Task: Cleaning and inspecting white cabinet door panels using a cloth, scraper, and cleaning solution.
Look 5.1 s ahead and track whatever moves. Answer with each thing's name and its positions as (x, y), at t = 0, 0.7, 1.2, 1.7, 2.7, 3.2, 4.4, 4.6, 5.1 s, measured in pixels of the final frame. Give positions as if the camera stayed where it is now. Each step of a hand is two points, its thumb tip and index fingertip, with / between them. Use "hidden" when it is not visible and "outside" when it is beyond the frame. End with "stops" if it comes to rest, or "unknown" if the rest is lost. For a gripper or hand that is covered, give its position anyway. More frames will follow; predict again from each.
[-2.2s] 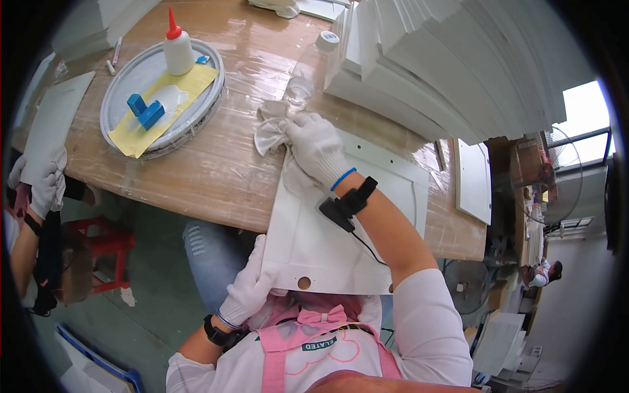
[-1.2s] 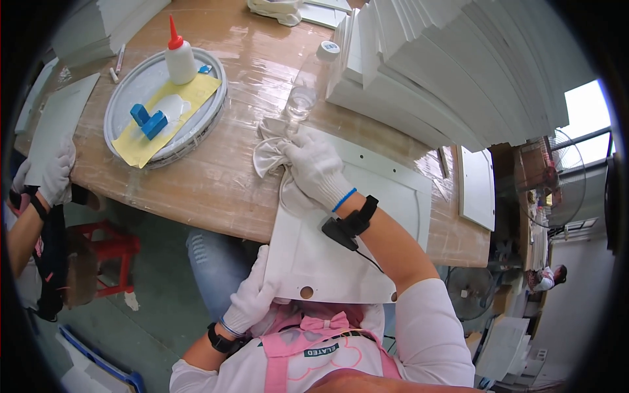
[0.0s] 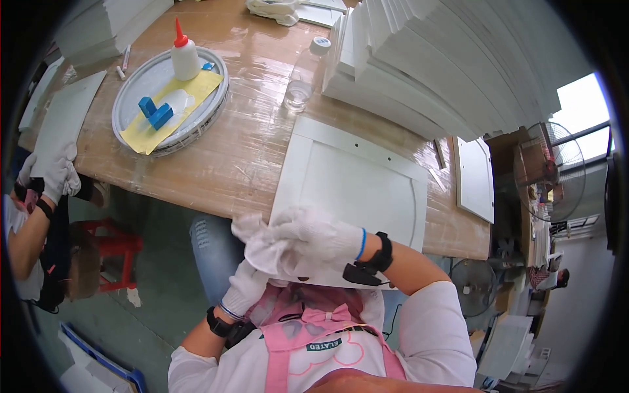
white cabinet door panel: (349, 198) (347, 225) (358, 221) (357, 224) (353, 226) (350, 221) hidden hidden hidden
white cleaning cloth: (263, 243) (307, 316) (289, 195) (281, 217) (255, 249) (275, 239) hidden hidden hidden
left hand: (271, 260)/(266, 236) (225, 254)/(277, 251) (255, 259)/(275, 255) (260, 263)/(275, 260) (251, 246)/(268, 236) (273, 256)/(284, 257) (223, 255)/(244, 247) stops
right hand: (291, 242)/(273, 235) (330, 305)/(307, 307) (297, 221)/(291, 206) (300, 248)/(289, 227) (281, 275)/(264, 245) (294, 265)/(275, 230) (255, 260)/(264, 286) (254, 250)/(262, 275) (261, 240)/(266, 259)

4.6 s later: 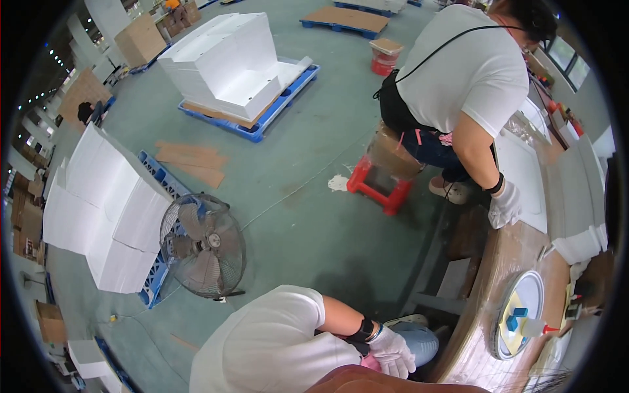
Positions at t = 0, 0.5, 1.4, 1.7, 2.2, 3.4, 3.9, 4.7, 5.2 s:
right hand: (407, 380)/(391, 386) (403, 375)/(386, 376) (407, 385)/(400, 379) (410, 389)/(406, 382) outside/(419, 389) outside/(414, 390) (409, 392)/(410, 386) outside/(417, 392) outside/(407, 392)

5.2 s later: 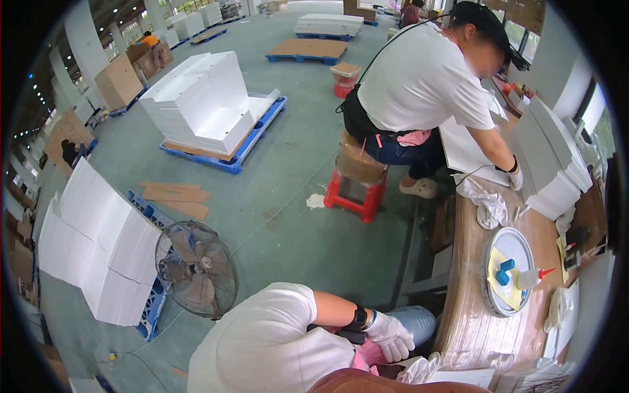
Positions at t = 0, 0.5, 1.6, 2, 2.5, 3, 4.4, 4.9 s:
white cabinet door panel: (466, 378) (466, 378) (466, 378) (466, 378) (466, 378) (466, 378) outside outside
white cleaning cloth: (421, 369) (418, 373) (421, 373) (421, 372) (420, 374) (420, 372) (412, 370) outside
left hand: (414, 339)/(403, 341) (413, 340)/(402, 339) (417, 341)/(405, 341) (414, 342)/(403, 341) (415, 345)/(403, 344) (413, 344)/(404, 346) (425, 363)/(421, 382) (426, 371)/(424, 377)
right hand: (397, 381)/(416, 370) (387, 389)/(425, 373) (429, 350)/(432, 344) (427, 352)/(439, 347) (406, 380)/(428, 372) (406, 376)/(430, 364) (391, 388)/(413, 386) outside

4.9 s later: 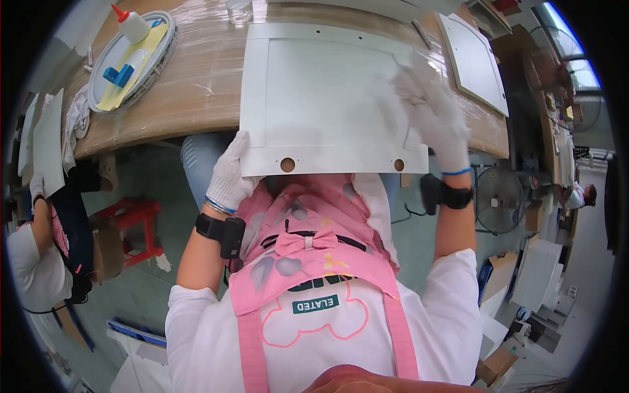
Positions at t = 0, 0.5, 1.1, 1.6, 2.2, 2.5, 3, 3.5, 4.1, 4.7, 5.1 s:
white cabinet door panel: (332, 98) (344, 103) (339, 99) (334, 90) (332, 99) (305, 95) (248, 109) (236, 110) (236, 107) (241, 103) (242, 103)
white cleaning cloth: (413, 86) (445, 124) (456, 91) stops
blue scraper: (124, 76) (124, 76) (124, 76) (124, 76) (124, 76) (124, 76) (124, 76) (125, 61) (127, 42) (147, 38) (147, 40)
left hand: (242, 132)/(257, 125) (233, 134)/(242, 127) (226, 144)/(249, 137) (238, 143)/(256, 138) (237, 154)/(253, 148) (218, 161)/(236, 152) (237, 168)/(255, 145) (243, 168)/(263, 146) stops
right hand: (404, 100)/(400, 77) (446, 143)/(449, 131) (467, 91)/(472, 76) (418, 129)/(423, 111) (405, 140)/(413, 119) (353, 81)/(351, 60) (129, 71)/(130, 66) (123, 83)/(124, 80) (127, 42)/(126, 35) (150, 30)/(144, 29) (149, 32)/(143, 33)

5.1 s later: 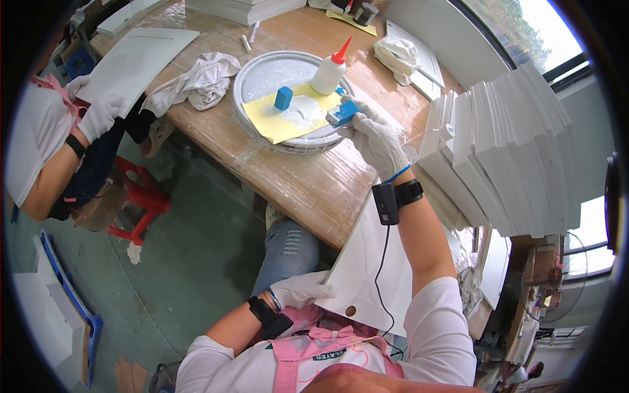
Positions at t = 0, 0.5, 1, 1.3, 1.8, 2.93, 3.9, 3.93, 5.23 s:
white cabinet door panel: (385, 260) (385, 260) (383, 260) (384, 261) (384, 261) (368, 269) (352, 271) stops
blue scraper: (342, 114) (342, 116) (340, 119) (340, 118) (338, 120) (466, 270) (451, 253) (451, 254) (458, 255)
right hand: (353, 113)/(341, 100) (354, 116)/(343, 106) (352, 122)/(344, 103) (351, 120)/(343, 104) (351, 117)/(342, 108) (469, 276)/(472, 266) (448, 259)/(455, 247) (448, 259)/(455, 247) (465, 259)/(461, 246)

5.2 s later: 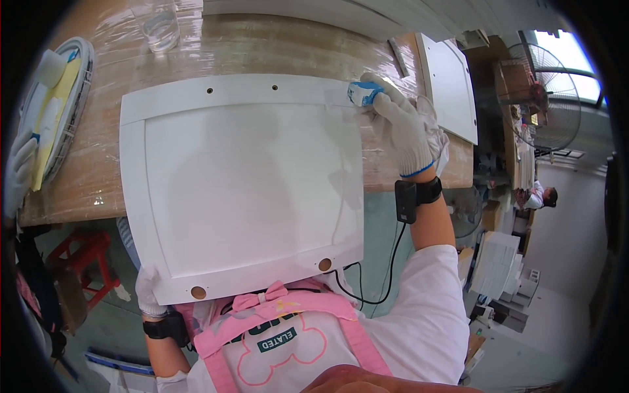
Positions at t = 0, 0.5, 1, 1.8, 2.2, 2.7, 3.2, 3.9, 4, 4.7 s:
white cabinet door panel: (246, 184) (245, 184) (246, 184) (246, 184) (246, 184) (247, 184) (247, 175) (218, 189) (214, 192) (198, 196)
blue scraper: (363, 94) (350, 96) (343, 95) (338, 95) (342, 90) (343, 94) (350, 88) (186, 91) (177, 92) (175, 90)
right hand: (378, 96)/(364, 77) (365, 91)/(354, 84) (356, 89)/(349, 79) (349, 91)/(343, 82) (353, 86)/(342, 84) (355, 91)/(345, 84) (365, 83)/(348, 77) (197, 79)/(181, 81) (182, 80)/(173, 81) (177, 83)/(177, 68)

